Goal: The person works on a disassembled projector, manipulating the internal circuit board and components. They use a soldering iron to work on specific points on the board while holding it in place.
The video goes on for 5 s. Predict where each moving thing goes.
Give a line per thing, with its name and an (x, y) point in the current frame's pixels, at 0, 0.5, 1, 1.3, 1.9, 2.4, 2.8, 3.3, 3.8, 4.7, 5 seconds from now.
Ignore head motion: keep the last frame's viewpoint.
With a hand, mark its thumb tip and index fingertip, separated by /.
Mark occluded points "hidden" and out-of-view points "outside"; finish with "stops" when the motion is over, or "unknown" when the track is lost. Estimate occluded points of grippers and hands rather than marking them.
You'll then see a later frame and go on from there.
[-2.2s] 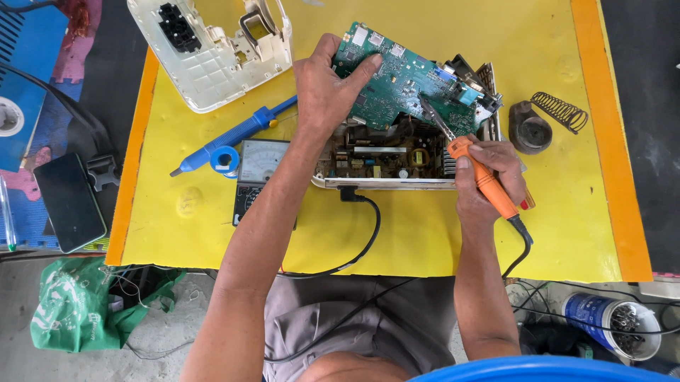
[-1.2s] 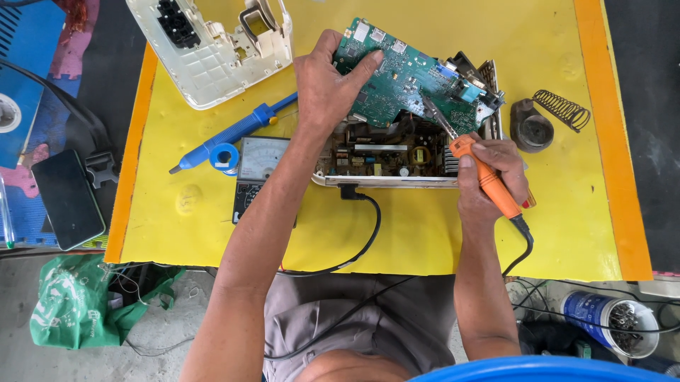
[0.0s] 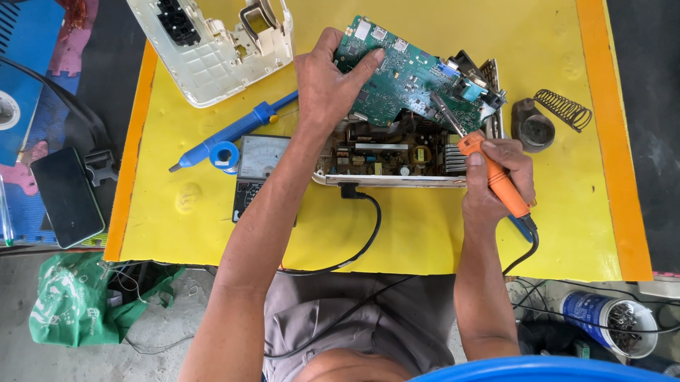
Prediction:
orange soldering iron: (484, 162) (479, 160) (480, 162) (484, 156) (470, 168) (468, 165) (459, 160) (457, 158) (455, 159) (482, 143) (477, 147)
right hand: (476, 155)/(488, 153) (472, 153)/(484, 150) (475, 155)/(487, 153) (479, 157)/(498, 144) (465, 160)/(474, 161) (462, 159)/(472, 158) (449, 157)/(461, 153) (445, 156)/(458, 152) (441, 157)/(453, 153) (474, 142)/(493, 136) (473, 147)/(488, 141)

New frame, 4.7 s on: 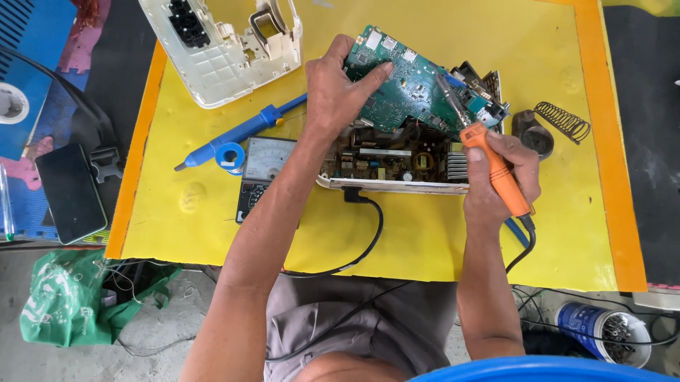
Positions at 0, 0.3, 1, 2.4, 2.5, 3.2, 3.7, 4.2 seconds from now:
orange soldering iron: (484, 152) (480, 155) (480, 156) (482, 157) (472, 147) (452, 143) (455, 148) (480, 142)
left hand: (388, 65)/(363, 65) (386, 63)/(360, 63) (358, 67)/(366, 63) (358, 63)/(364, 44) (347, 58)/(362, 45) (348, 58)/(360, 51) (349, 59)/(356, 47) (368, 62)/(360, 51)
right hand: (477, 150)/(496, 146) (476, 155)/(490, 150) (475, 155)/(490, 150) (478, 152)/(490, 142) (470, 144)/(479, 136) (450, 138)/(457, 134) (453, 144)/(460, 140) (477, 134)/(487, 127)

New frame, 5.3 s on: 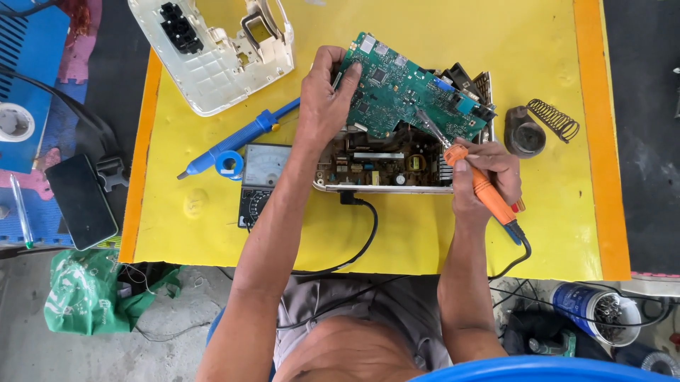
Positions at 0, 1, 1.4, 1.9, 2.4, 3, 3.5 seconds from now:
orange soldering iron: (467, 170) (461, 164) (459, 163) (460, 163) (467, 167) (474, 158) (480, 154)
left hand: (357, 66)/(350, 66) (357, 63)/(348, 66) (357, 64)/(348, 65) (356, 64)/(347, 66) (356, 65)/(347, 66) (375, 84)/(350, 61) (373, 85)/(351, 61)
right hand: (463, 159)/(475, 164) (456, 156)/(468, 160) (455, 156)/(468, 160) (456, 156)/(469, 160) (463, 158)/(477, 162) (465, 152)/(483, 150) (477, 144)/(483, 146)

